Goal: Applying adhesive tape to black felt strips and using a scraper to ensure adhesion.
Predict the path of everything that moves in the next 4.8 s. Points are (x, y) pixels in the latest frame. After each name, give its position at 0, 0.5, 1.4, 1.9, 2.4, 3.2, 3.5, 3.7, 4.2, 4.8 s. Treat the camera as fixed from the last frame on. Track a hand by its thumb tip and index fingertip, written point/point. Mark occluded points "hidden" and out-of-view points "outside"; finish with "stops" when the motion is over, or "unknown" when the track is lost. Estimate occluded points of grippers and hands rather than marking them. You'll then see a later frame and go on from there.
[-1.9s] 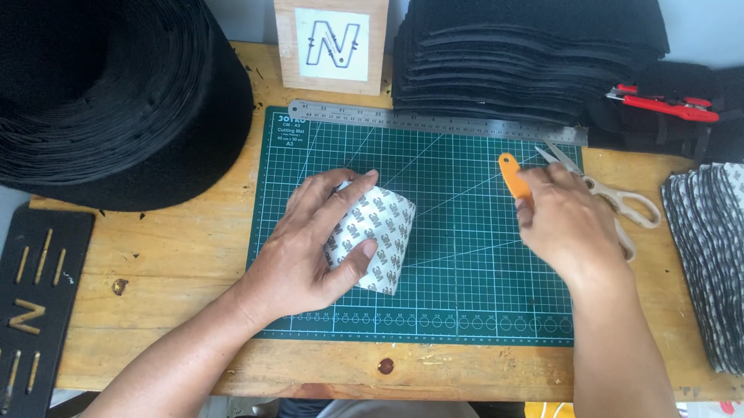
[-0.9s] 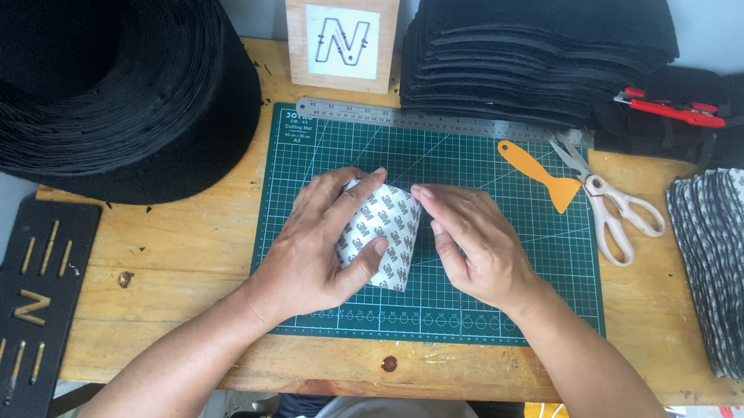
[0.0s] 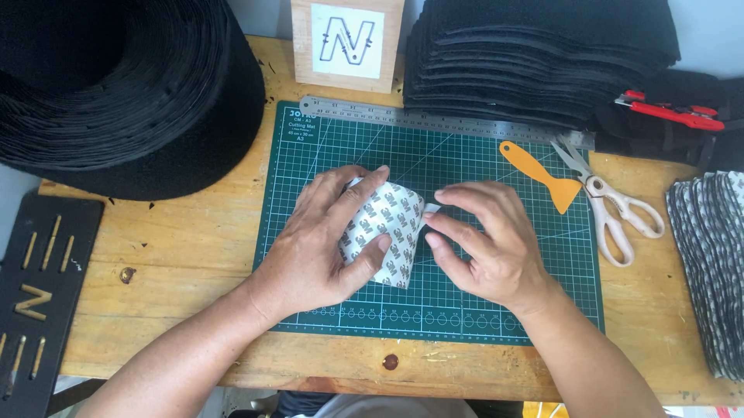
roll of 3M double-sided tape: (379, 232) (380, 232) (363, 230) (333, 224) (265, 230) (203, 244) (194, 256) (187, 256) (174, 256) (186, 251)
left hand: (384, 241)/(384, 172) (384, 242)/(384, 171) (345, 238)/(379, 169) (348, 270)/(330, 193) (275, 253)/(221, 166) (234, 256)/(166, 192) (178, 252)/(130, 188) (124, 248)/(141, 204) (165, 255)/(119, 203) (159, 255)/(134, 204)
right hand: (425, 235)/(432, 217) (420, 240)/(430, 221) (443, 246)/(452, 207) (462, 250)/(465, 216) (470, 256)/(472, 217) (511, 262)/(513, 228) (538, 264)/(538, 232) (547, 262)/(546, 232) (568, 270)/(567, 238) (580, 280)/(598, 266)

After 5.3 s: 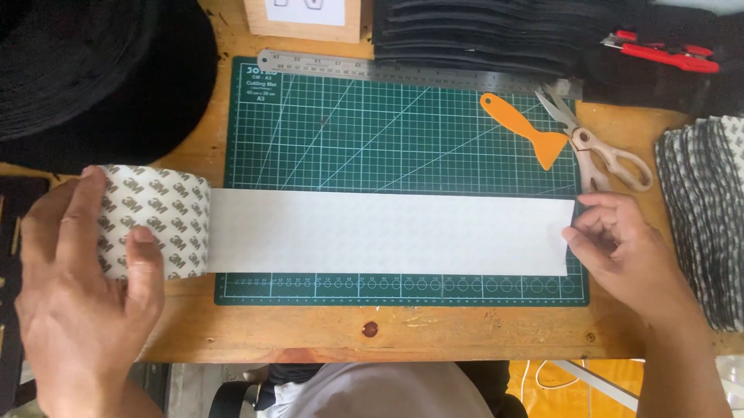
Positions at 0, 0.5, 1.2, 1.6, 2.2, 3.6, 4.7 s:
roll of 3M double-sided tape: (151, 223) (152, 224) (163, 222) (165, 222) (166, 222) (153, 217) (153, 214)
left hand: (135, 228)/(96, 174) (146, 232)/(102, 172) (161, 227)/(113, 170) (157, 227)/(107, 166) (159, 228)/(108, 166) (167, 223)/(120, 168) (188, 219)/(128, 163)
right hand: (571, 238)/(582, 227) (569, 232)/(584, 198) (569, 231)/(594, 237) (571, 231)/(595, 237) (574, 231)/(596, 242) (597, 226)/(601, 240) (597, 228)/(598, 238)

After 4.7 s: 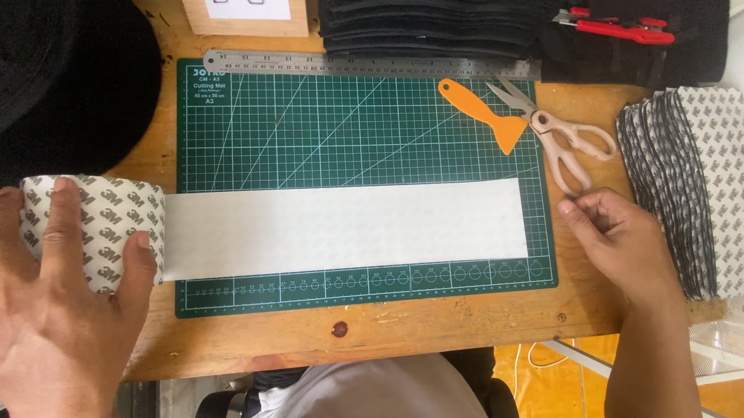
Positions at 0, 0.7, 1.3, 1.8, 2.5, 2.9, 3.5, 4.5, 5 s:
black felt strip: hidden hidden hidden hidden hidden outside outside (475, 107) (463, 115)
left hand: (138, 234)/(64, 182) (159, 232)/(54, 180) (168, 232)/(80, 183) (165, 236)/(58, 182) (372, 173)/(351, 114) outside outside (331, 133)/(328, 124) (333, 149)/(320, 124)
right hand: (563, 210)/(566, 220) (564, 202)/(568, 215) (559, 186)/(565, 195) (573, 162)/(579, 174) outside outside unknown

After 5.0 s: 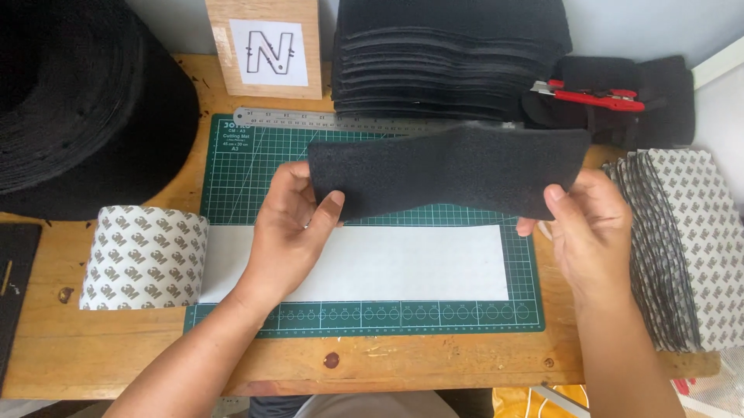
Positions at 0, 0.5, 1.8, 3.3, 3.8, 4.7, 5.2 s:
black felt strip: (448, 173) (447, 165) (470, 186) (459, 221) (452, 215) (449, 217) (439, 227)
left hand: (336, 197)/(326, 177) (335, 196)/(317, 183) (423, 278)/(427, 252) (338, 192)/(345, 200) (324, 180)/(309, 218) (317, 174)/(326, 202) (305, 181)/(315, 209)
right hand: (552, 192)/(552, 182) (550, 191)/(556, 170) (492, 249)/(510, 211) (594, 198)/(582, 189) (603, 175)/(592, 227) (590, 173)/(574, 191) (575, 176)/(549, 186)

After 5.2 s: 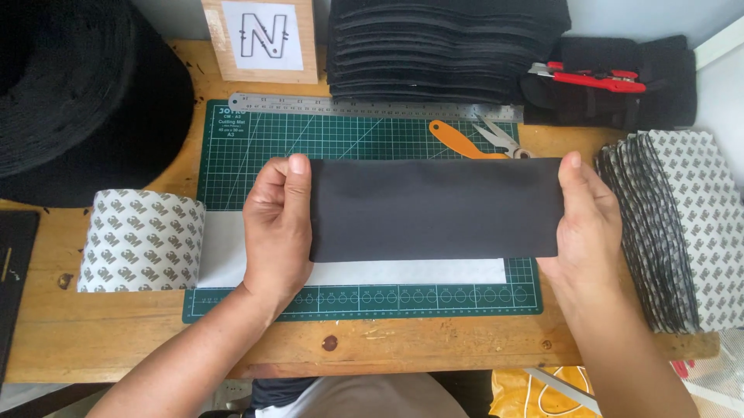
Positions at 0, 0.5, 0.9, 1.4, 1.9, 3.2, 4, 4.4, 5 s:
black felt strip: (435, 210) (418, 235) (409, 244) (364, 238) (408, 249) (568, 229) (686, 238) (659, 280) (579, 254)
left hand: (299, 164)/(309, 193) (277, 189)/(286, 218) (279, 199)/(287, 229) (268, 198)/(277, 227) (398, 229)/(391, 243) (405, 263)/(383, 221) (405, 265)/(381, 238) stops
right hand: (572, 158)/(546, 169) (556, 180)/(549, 200) (537, 188)/(521, 188) (510, 231)/(504, 220) (459, 230)/(442, 149) (648, 218)/(595, 203) outside/(718, 182) (586, 246)/(580, 268) (530, 228)/(542, 247)

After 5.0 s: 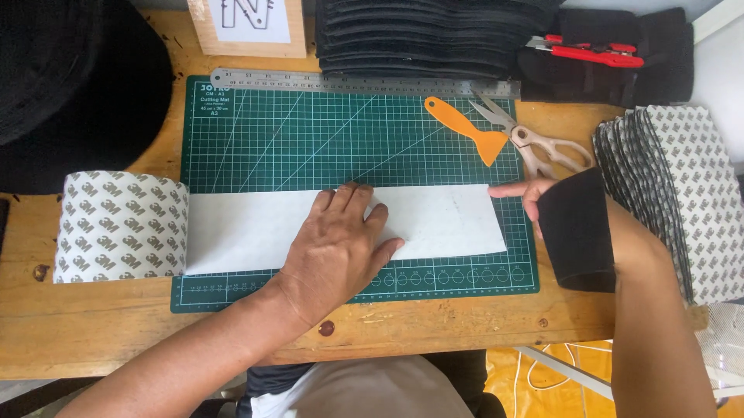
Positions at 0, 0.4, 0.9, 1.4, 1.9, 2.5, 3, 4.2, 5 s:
black felt strip: (578, 230) (592, 228) (562, 298) (575, 295) (621, 278) (635, 275) (631, 273) (575, 298) (625, 281)
left hand: (401, 242)/(376, 213) (398, 242)/(374, 208) (401, 243)/(378, 209) (351, 187)/(351, 189) (319, 175)/(329, 175) (333, 167)/(330, 170) (333, 182)/(332, 172) (292, 131)/(308, 140) (245, 133)/(248, 134)
right hand: (528, 206)/(541, 224) (547, 197)/(544, 221) (523, 254)/(540, 273) (528, 251)/(543, 274) (571, 245)/(549, 265) (618, 243)/(572, 262) (613, 235)/(579, 252) (537, 249)/(540, 281) (546, 254)/(546, 265)

